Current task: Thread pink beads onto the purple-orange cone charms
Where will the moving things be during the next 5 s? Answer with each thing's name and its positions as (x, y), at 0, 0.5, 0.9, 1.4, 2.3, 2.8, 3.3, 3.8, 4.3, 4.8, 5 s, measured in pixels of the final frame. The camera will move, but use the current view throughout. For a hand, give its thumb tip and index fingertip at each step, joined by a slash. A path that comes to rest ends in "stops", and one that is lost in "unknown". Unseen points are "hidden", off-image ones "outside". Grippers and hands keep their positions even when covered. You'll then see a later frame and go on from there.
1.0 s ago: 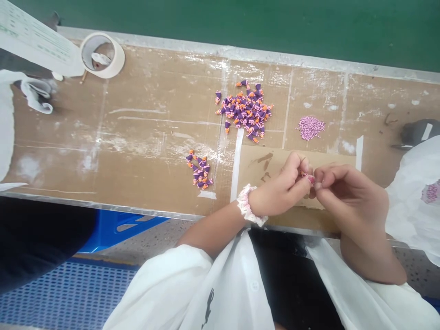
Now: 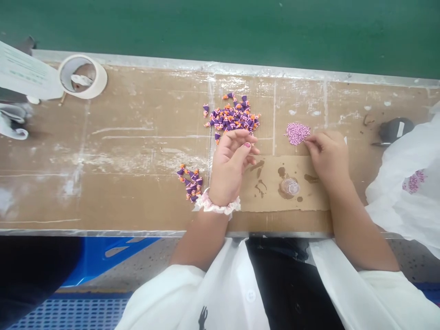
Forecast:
purple-orange cone charm: hidden hidden hidden hidden hidden hidden hidden hidden hidden (281, 171) (295, 172)
small pink bead: hidden hidden (299, 174) (300, 177) (303, 186) (306, 189) (306, 189) hidden hidden hidden hidden
left hand: (254, 145)/(246, 137) (283, 162)/(281, 160) (302, 178)/(297, 180) (303, 178)/(298, 183) (301, 186)/(299, 192) (305, 191)/(301, 196) (307, 192)/(307, 195) (175, 176)/(177, 174) (176, 173)/(176, 177) (281, 174)/(276, 176) (308, 176)/(293, 177)
right hand: (307, 142)/(305, 146) (314, 146)/(315, 151) (302, 175)/(303, 180) (303, 178)/(302, 182) (306, 187)/(314, 189) (306, 190)/(315, 187) (309, 191)/(318, 190) (315, 190)/(325, 193) (312, 187)/(314, 187) (303, 195)/(304, 197) (302, 194)/(302, 197)

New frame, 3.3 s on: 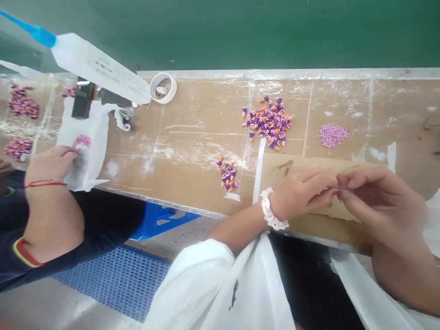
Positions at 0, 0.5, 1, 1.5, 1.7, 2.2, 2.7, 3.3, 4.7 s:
purple-orange cone charm: hidden hidden hidden (312, 169) (327, 171) (327, 181) (333, 188) (330, 188) hidden
left hand: (339, 193)/(338, 197) (215, 165)/(216, 164) (216, 163)/(215, 166) (311, 172)/(306, 174) (342, 175)/(324, 177) (339, 178)/(324, 178) (344, 186)/(334, 180) (340, 188)/(329, 178) (301, 148)/(295, 137)
right hand: (340, 193)/(352, 192) (348, 193)/(360, 197) (344, 190)/(347, 190) (333, 198)/(334, 200) (331, 198)/(332, 201) (344, 197)/(369, 207) (343, 198)/(362, 211) (342, 201)/(353, 212) (340, 145)/(338, 149)

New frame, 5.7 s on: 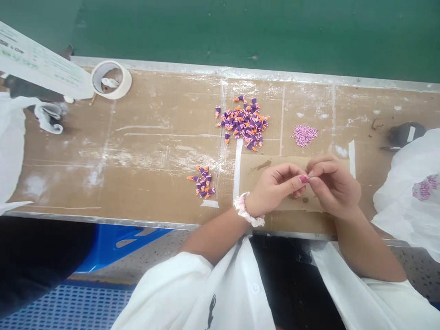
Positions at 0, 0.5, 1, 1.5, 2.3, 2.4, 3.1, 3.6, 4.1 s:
left hand: (311, 177)/(305, 184) (305, 175)/(297, 186) (308, 179)/(303, 185) (310, 183)/(306, 183) (308, 182)/(303, 185) (308, 182)/(303, 185) (307, 183)/(304, 189) stops
right hand: (307, 179)/(311, 182) (304, 181)/(304, 177) (308, 181)/(311, 180) (309, 181)/(311, 181) (307, 184)/(320, 187) (308, 184)/(321, 188) (309, 186)/(316, 199) (308, 187)/(320, 192) (310, 185)/(320, 189)

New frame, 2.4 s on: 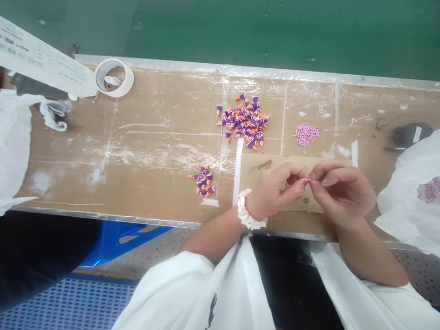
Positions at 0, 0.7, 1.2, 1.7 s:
right hand: (309, 185)/(322, 189) (310, 186)/(317, 199) (309, 187)/(321, 193) (311, 185)/(321, 190)

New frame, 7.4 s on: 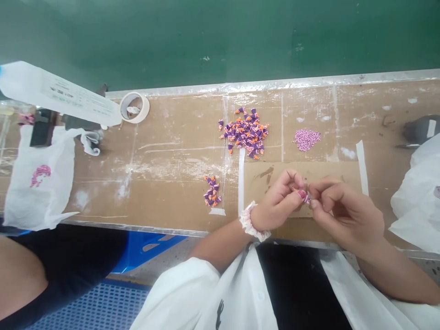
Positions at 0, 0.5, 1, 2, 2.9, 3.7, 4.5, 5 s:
left hand: (313, 192)/(297, 191) (312, 192)/(296, 194) (263, 147)/(254, 142) (300, 179)/(299, 176) (308, 198)/(302, 201) (307, 194)/(304, 196) (280, 173)/(277, 163) (202, 179)/(196, 191)
right hand: (315, 203)/(332, 216) (316, 203)/(329, 219) (325, 158)/(320, 154) (320, 156)/(319, 161) (308, 198)/(311, 194) (317, 193)/(319, 187) (312, 198)/(312, 203) (313, 201)/(319, 204)

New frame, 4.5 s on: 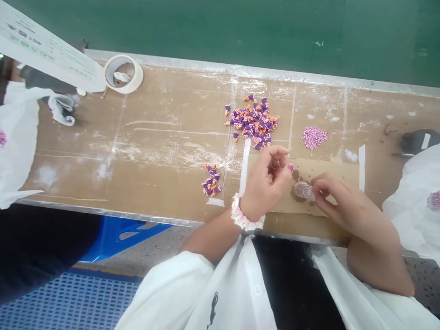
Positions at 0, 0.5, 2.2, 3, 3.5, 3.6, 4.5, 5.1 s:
purple-orange cone charm: hidden hidden (197, 151) (313, 184) (319, 189) (320, 190) (299, 170) hidden
small pink bead: (311, 188) hidden hidden (328, 190) (324, 194) (324, 194) hidden hidden
left hand: (292, 167)/(289, 157) (201, 167)/(194, 179) (200, 155)/(201, 162) (317, 173)/(306, 184) (330, 178)/(312, 187) (331, 179)/(313, 187) (301, 153)/(292, 165) (290, 137)/(285, 135)

